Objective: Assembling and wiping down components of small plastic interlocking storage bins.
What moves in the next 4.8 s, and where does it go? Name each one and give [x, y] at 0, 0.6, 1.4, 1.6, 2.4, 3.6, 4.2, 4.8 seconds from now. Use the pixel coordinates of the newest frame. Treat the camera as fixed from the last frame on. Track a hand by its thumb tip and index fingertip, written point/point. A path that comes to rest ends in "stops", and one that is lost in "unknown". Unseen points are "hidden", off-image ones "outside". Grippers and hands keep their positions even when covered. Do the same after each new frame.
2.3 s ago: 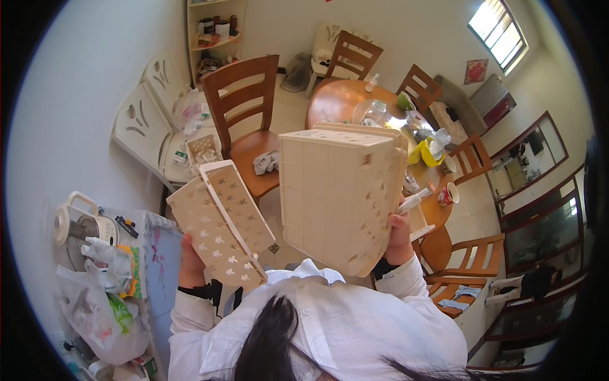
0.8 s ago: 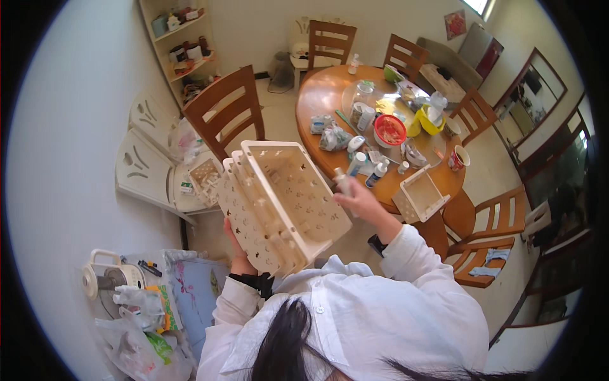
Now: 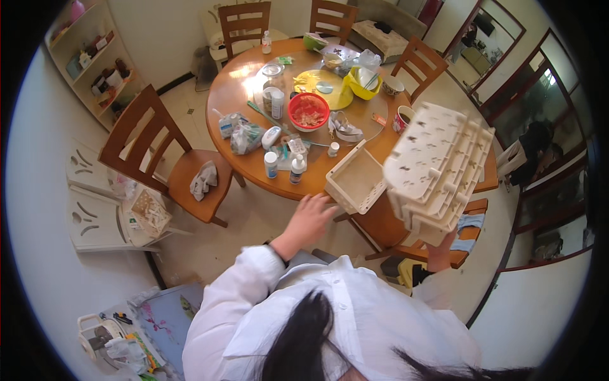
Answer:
stack of beige plastic bins: [438, 171] [424, 187] [381, 155] [385, 148] stops
beige perforated plastic bin: [357, 179] [348, 189] [288, 239] [246, 261] [151, 320] [124, 299] [96, 255] [101, 221]
white plastic support post: hidden hidden [398, 178] [411, 180] [206, 287] [167, 280] [154, 268] [154, 233]
left hand: [325, 222]/[334, 205] [324, 219]/[327, 220] [271, 265]/[274, 266] [239, 288]/[241, 287] [142, 337]/[143, 323] [144, 325]/[140, 314] [145, 309]/[128, 303] [146, 279]/[132, 278]
right hand: [447, 216]/[438, 200] [434, 207]/[430, 203] [392, 166]/[387, 167] [404, 174]/[395, 172] [209, 285]/[198, 283] [177, 283]/[161, 273] [168, 253]/[146, 260] [173, 222]/[147, 225]

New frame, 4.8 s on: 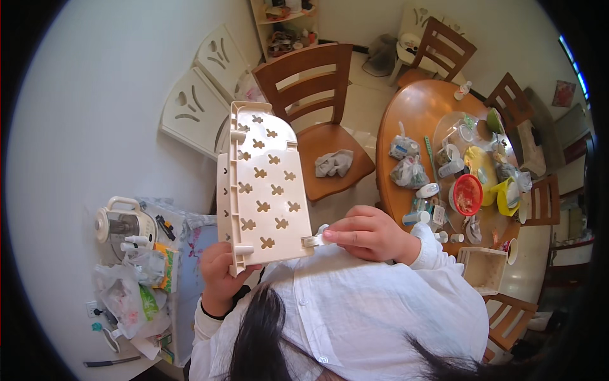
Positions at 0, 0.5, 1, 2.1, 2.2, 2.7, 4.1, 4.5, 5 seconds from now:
beige perforated plastic bin: [264, 186] [269, 174] [271, 162] [245, 204] [249, 213] [245, 219] [223, 150] [210, 172] [203, 153]
white plastic support post: [319, 239] [336, 219] [336, 208] [292, 200] [288, 196] [280, 207] hidden hidden hidden
gray cleaning cloth: [333, 163] [333, 163] [333, 163] [333, 163] [333, 163] [333, 163] hidden [297, 215] [316, 220]
left hand: [263, 262]/[247, 251] [275, 244]/[267, 237] [283, 237]/[286, 236] [246, 228]/[236, 226] [243, 223]/[236, 221] [242, 234]/[234, 231] [229, 254]/[215, 256] [221, 243]/[203, 214] [213, 232]/[227, 187]
right hand: [344, 240]/[326, 234] [333, 229]/[332, 211] [330, 212]/[331, 199] [333, 176]/[331, 175] [338, 186]/[337, 185] [330, 177]/[332, 172] [276, 224]/[274, 212] [267, 252]/[254, 236] [307, 240]/[313, 223]

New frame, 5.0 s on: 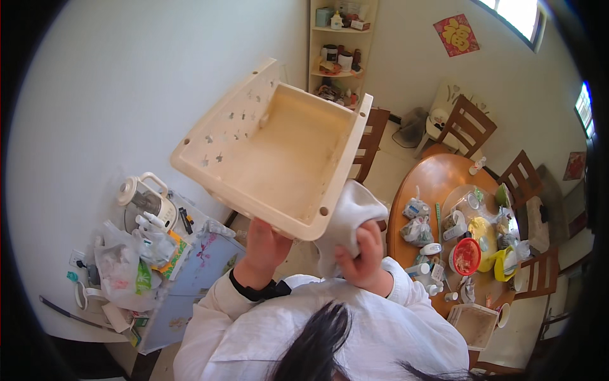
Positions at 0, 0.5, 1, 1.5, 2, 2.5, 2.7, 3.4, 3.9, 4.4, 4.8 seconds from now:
beige perforated plastic bin: [278, 152] [307, 160] [309, 161] [281, 154] [283, 163] [325, 212] [331, 217] [374, 210] [360, 178] [349, 184] [335, 179]
white plastic support post: hidden hidden hidden hidden hidden hidden hidden [318, 177] [314, 149] [298, 172] [283, 168]
gray cleaning cloth: [350, 221] [341, 233] [323, 258] [336, 227] [315, 241] [360, 258] [356, 256] [355, 227] [353, 204] [349, 200] [348, 196]
left hand: [265, 213]/[283, 186] [271, 210]/[307, 190] [278, 215]/[304, 191] [267, 213]/[287, 180] [289, 215]/[288, 194] [317, 239]/[313, 222] [321, 230]/[309, 212] [347, 226]/[356, 204] [330, 187]/[339, 182] [313, 161]/[319, 169] [309, 168]/[311, 168]
right hand: [336, 242]/[344, 227] [322, 242]/[332, 237] [329, 243]/[336, 225] [348, 234]/[342, 213] [327, 219]/[323, 208] [354, 221]/[343, 224] [355, 228]/[348, 228] [386, 215]/[372, 213] [402, 186]/[376, 176] [391, 184]/[371, 178] [366, 194]/[362, 195]

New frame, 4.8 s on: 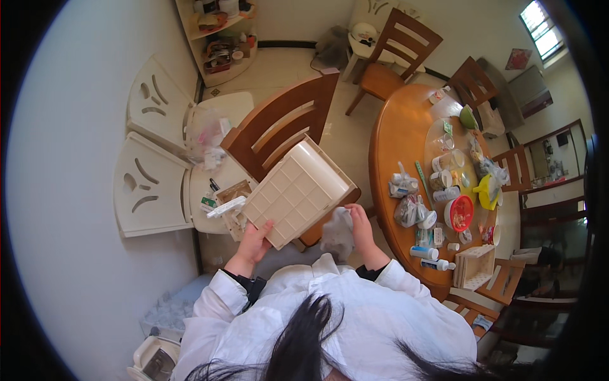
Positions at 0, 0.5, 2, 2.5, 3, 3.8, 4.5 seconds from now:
beige perforated plastic bin: [299, 193] [296, 203] [315, 200] stops
white plastic support post: [226, 207] [252, 212] [317, 163] stops
gray cleaning cloth: [338, 231] [335, 234] [325, 241] [342, 249] [330, 243] [330, 228] [329, 204]
beige bin of white connectors: [238, 214] [238, 214] [238, 214] [242, 211] [243, 219] [241, 223] [286, 204]
left hand: [271, 219]/[267, 205] [282, 225]/[267, 208] [268, 283]/[263, 274] [236, 241]/[225, 236] [237, 250]/[230, 243] [248, 265]/[235, 256] [266, 244]/[258, 232]
right hand: [351, 208]/[343, 205] [349, 204]/[355, 200] [327, 223]/[326, 225] [348, 241]/[346, 241] [334, 240]/[331, 237] [227, 218]/[232, 191] [326, 174]/[330, 149]

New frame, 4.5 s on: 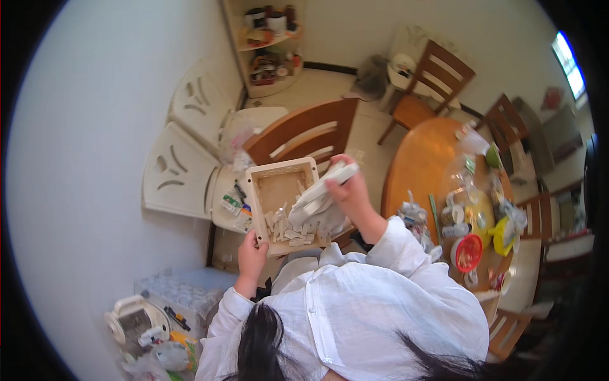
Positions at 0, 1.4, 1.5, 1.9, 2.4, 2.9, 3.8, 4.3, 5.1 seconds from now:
gray cleaning cloth: [322, 211] [413, 256] [414, 258] [418, 278] [415, 271] [397, 256] [335, 303] [357, 239] [252, 376]
beige bin of white connectors: [287, 207] [372, 177] [373, 174] [396, 161] [417, 167] stops
bunch of white plastic posts: [328, 184] [439, 246] [439, 248] [437, 273] [435, 260] [400, 232] [262, 308] [238, 348] hidden
left hand: [265, 241]/[260, 229] [345, 189]/[347, 180] [346, 184]/[349, 175] [376, 168]/[372, 162] [400, 186]/[392, 174] [392, 254]/[394, 217] [260, 317]/[271, 301] [238, 354]/[245, 340] outside/[249, 376]
right hand: [323, 184]/[331, 162] [457, 240]/[447, 236] [457, 243]/[447, 239] [458, 268]/[448, 261] [452, 255]/[443, 250] [399, 231]/[400, 220] [330, 262]/[326, 262] [350, 267]/[347, 251] [263, 370]/[260, 368]

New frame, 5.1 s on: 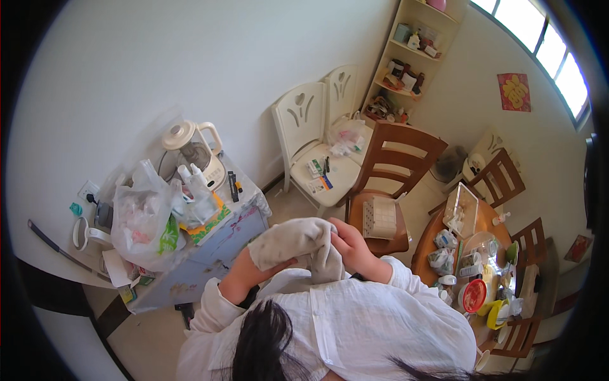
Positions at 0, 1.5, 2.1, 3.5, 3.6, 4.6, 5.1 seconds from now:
gray cleaning cloth: [300, 245] [323, 229] [338, 219] [301, 196] [303, 205] [304, 214] [308, 207]
bunch of white plastic posts: hidden [315, 249] [301, 232] [309, 234] [316, 238] [324, 236] [305, 240]
left hand: [295, 261]/[299, 240] [309, 256]/[312, 236] [293, 240]/[306, 231] [305, 242]/[312, 230] [312, 245]/[313, 229] [317, 241]/[318, 238] [299, 245]/[309, 237]
right hand: [323, 238]/[318, 238] [341, 218]/[329, 216] [335, 251]/[337, 219] [324, 235]/[316, 214] [326, 236]/[321, 212] [336, 220]/[331, 195] [335, 210]/[319, 199]

